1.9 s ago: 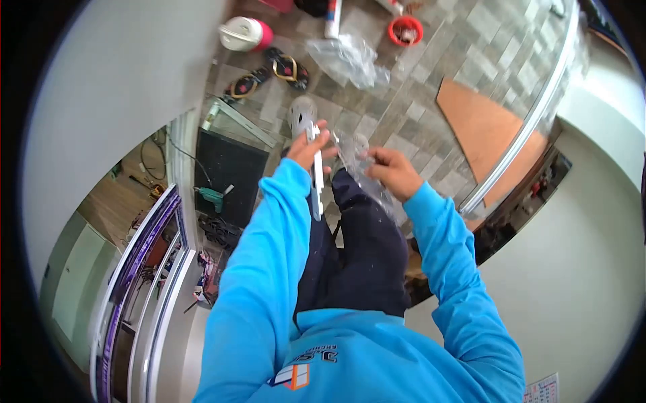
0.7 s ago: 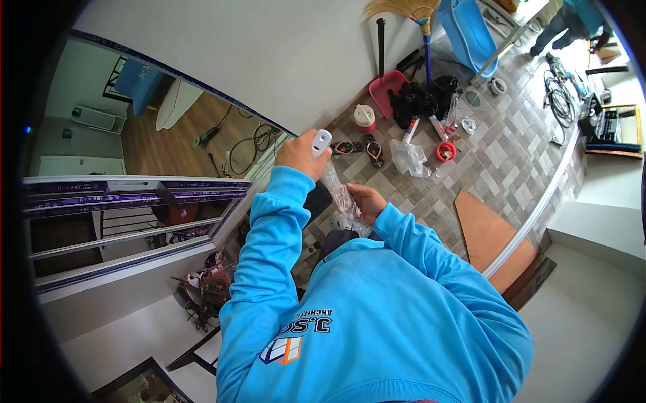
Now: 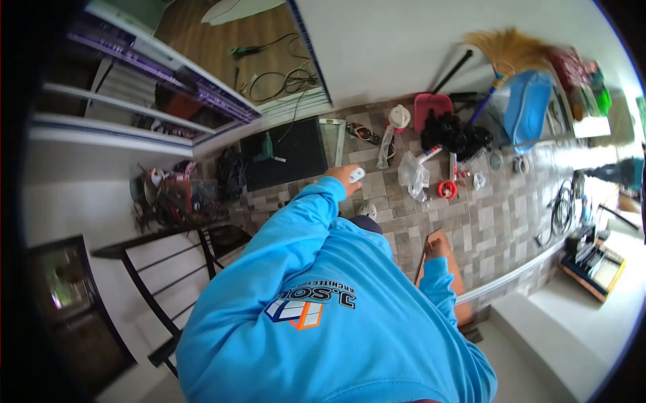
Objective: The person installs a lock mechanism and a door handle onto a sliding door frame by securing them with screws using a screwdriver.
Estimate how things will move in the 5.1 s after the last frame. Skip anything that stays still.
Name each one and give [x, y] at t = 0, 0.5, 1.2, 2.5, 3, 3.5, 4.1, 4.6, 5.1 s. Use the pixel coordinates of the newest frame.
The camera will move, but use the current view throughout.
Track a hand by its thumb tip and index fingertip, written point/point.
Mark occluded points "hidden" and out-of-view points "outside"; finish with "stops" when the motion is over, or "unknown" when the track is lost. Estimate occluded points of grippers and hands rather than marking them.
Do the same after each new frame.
white sliding door lock handle: [356, 175] hidden hidden [223, 52] [228, 49] [196, 46] [163, 33] [157, 46] [157, 48]
left hand: [359, 184]/[351, 169] [250, 195]/[239, 196] [207, 124]/[208, 123] [229, 45]/[230, 52] [223, 52]/[228, 49] [195, 47]/[200, 52] [167, 35]/[167, 40] [167, 51]/[169, 59] [166, 52]/[167, 61]
right hand: [434, 234]/[433, 233] [315, 116]/[319, 115] [216, 44]/[217, 46] [219, 54]/[225, 52] [225, 48]/[224, 55] [195, 44]/[194, 50] [156, 30]/[152, 33] [147, 38]/[142, 41] [147, 39]/[143, 44]

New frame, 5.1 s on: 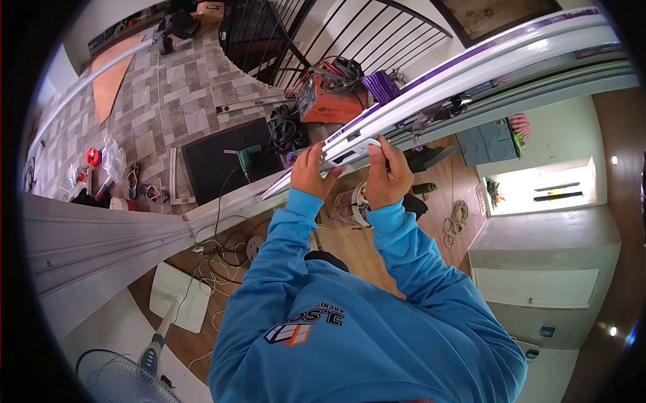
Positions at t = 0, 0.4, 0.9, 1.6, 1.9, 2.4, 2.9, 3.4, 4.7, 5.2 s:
white sliding door lock handle: [350, 153] [351, 155] [360, 167] [356, 175] [357, 168] [354, 162] [348, 156] stops
left hand: [343, 169]/[320, 142] [342, 169]/[319, 142] [342, 180]/[327, 169] [339, 181]/[324, 169] [339, 178]/[322, 169] [329, 172]/[326, 172] [328, 170]/[320, 171] [330, 170]/[322, 170] [336, 168]/[315, 148] [336, 167]/[315, 146]
right hand: [374, 148]/[381, 139] [375, 149]/[382, 142] [389, 164]/[393, 160] [381, 180]/[389, 174] [387, 169]/[394, 166] [381, 159]/[386, 157] [374, 148]/[378, 142] [377, 150]/[379, 146] [375, 148]/[377, 142] [370, 149]/[376, 143]

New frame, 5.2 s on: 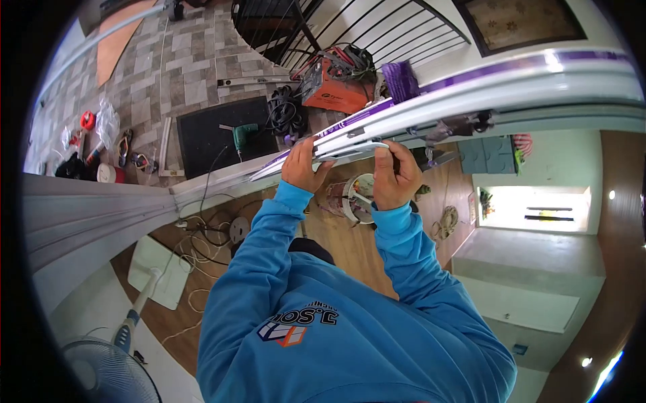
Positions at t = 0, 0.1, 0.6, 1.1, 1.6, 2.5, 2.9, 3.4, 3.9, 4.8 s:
white sliding door lock handle: [350, 152] [352, 150] [338, 145] [340, 143] [332, 147] [332, 142] [332, 141] [346, 145] [355, 147] [361, 148]
left hand: [334, 161]/[314, 136] [335, 162]/[314, 137] [326, 160]/[315, 135] [330, 159]/[327, 137] [337, 159]/[326, 139] [328, 159]/[322, 140] [330, 158]/[325, 138] [329, 159]/[324, 130] [336, 155]/[336, 145] [337, 158]/[336, 148]
right hand: [375, 150]/[382, 144] [370, 152]/[379, 144] [348, 154]/[362, 146] [356, 154]/[373, 146] [360, 163]/[364, 155] [349, 159]/[354, 150] [347, 157]/[352, 149] stops

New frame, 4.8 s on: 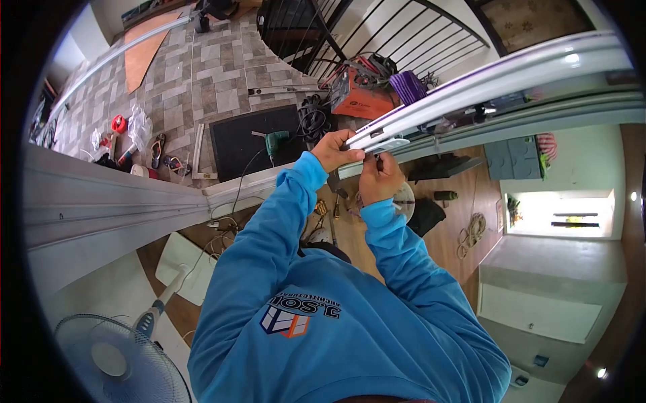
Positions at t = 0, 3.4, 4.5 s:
white sliding door lock handle: [384, 147] [324, 193] [277, 204]
black and yellow screwdriver: [336, 205] hidden [312, 213]
left hand: [363, 156]/[361, 148] [330, 189]/[326, 181] [282, 209]/[279, 199]
right hand: [369, 154]/[373, 152] [339, 200]/[343, 204] [325, 225]/[326, 218]

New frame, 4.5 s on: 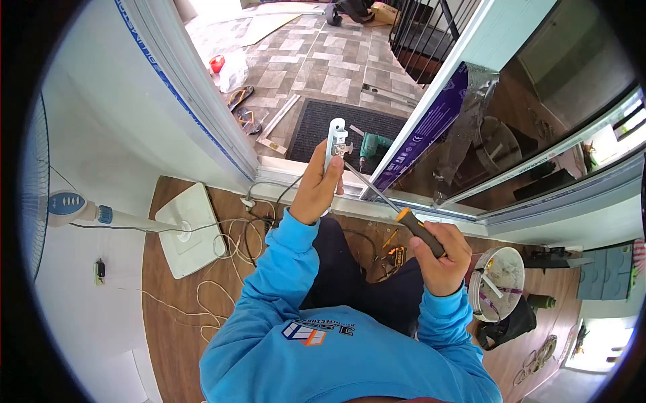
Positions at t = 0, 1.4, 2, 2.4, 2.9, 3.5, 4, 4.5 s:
white sliding door lock handle: [335, 147] [350, 184] [360, 206] [371, 204] [370, 205] [369, 209] [365, 210] [367, 217]
black and yellow screwdriver: [398, 211] [394, 243] [390, 246] [395, 247] [394, 255] [390, 262] [390, 264] [392, 268]
left hand: [339, 157]/[344, 143] [350, 194]/[350, 167] [362, 214]/[363, 192] [369, 214]/[371, 194] [369, 216]/[369, 197] [366, 218]/[371, 200] [363, 219]/[366, 200] [368, 227]/[371, 205]
right hand: [417, 242]/[427, 225] [408, 272]/[412, 250] [396, 279]/[403, 251] [404, 265]/[413, 249] [398, 285]/[401, 271] [395, 295]/[393, 283] [391, 297]/[393, 281] [391, 294]/[398, 282]

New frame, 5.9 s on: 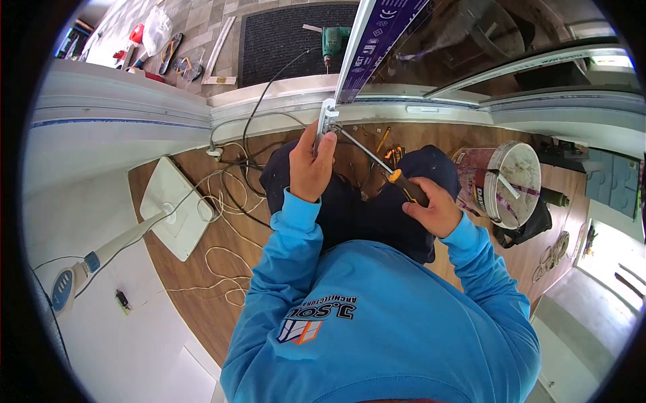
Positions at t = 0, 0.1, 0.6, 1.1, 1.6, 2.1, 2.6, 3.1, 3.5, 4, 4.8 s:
white sliding door lock handle: [326, 124] [326, 123] [333, 128] [329, 127] [325, 137] [339, 149] [348, 158] [346, 153] [343, 150] [341, 155] [358, 154]
black and yellow screwdriver: [388, 169] [388, 169] [395, 183] [395, 182] [387, 191] [386, 209] [392, 212] [394, 205] [388, 204] [389, 205] [395, 213]
left hand: [331, 134]/[328, 120] [332, 134]/[327, 120] [336, 139]/[330, 118] [332, 140]/[325, 120] [330, 148]/[324, 128] [340, 159]/[334, 140] [348, 169]/[343, 150] [345, 165]/[341, 146] [342, 162]/[338, 145] [340, 165]/[338, 148] [356, 166]/[353, 146]
right hand: [407, 207]/[410, 183] [407, 207]/[409, 184] [427, 202]/[404, 206] [431, 193]/[401, 202] [404, 225]/[411, 194] [395, 239]/[386, 226] [402, 243]/[394, 227] [398, 249]/[395, 222] [396, 246]/[395, 227] [393, 246]/[396, 228] [394, 250]/[395, 234]

